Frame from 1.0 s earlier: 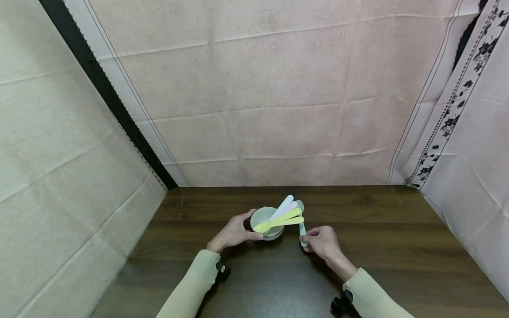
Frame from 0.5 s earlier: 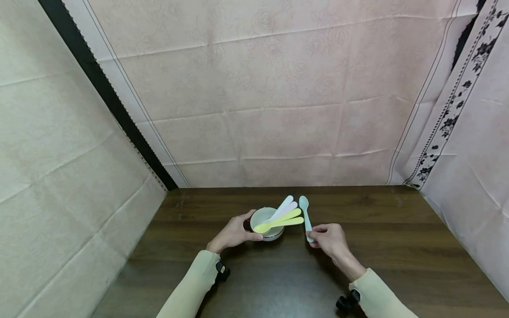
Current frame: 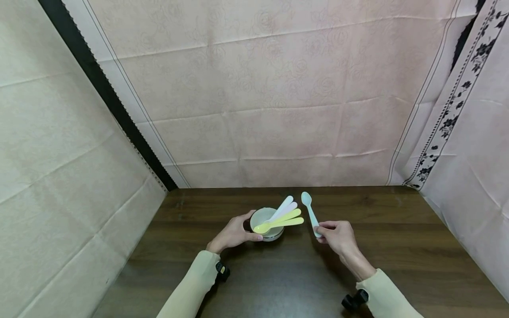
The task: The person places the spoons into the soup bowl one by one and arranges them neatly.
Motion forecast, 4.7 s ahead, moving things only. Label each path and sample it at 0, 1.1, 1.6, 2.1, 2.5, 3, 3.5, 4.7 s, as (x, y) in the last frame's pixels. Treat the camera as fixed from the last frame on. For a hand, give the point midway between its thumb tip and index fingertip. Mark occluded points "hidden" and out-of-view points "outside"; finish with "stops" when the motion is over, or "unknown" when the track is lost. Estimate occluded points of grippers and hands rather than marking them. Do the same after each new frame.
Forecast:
light blue plastic spoon: (312, 215) (310, 210) (304, 214) (295, 219) (286, 223) (281, 228) stops
right hand: (313, 227) (317, 219) (313, 219) (308, 221) (299, 223) (294, 227) (294, 226) (296, 221)

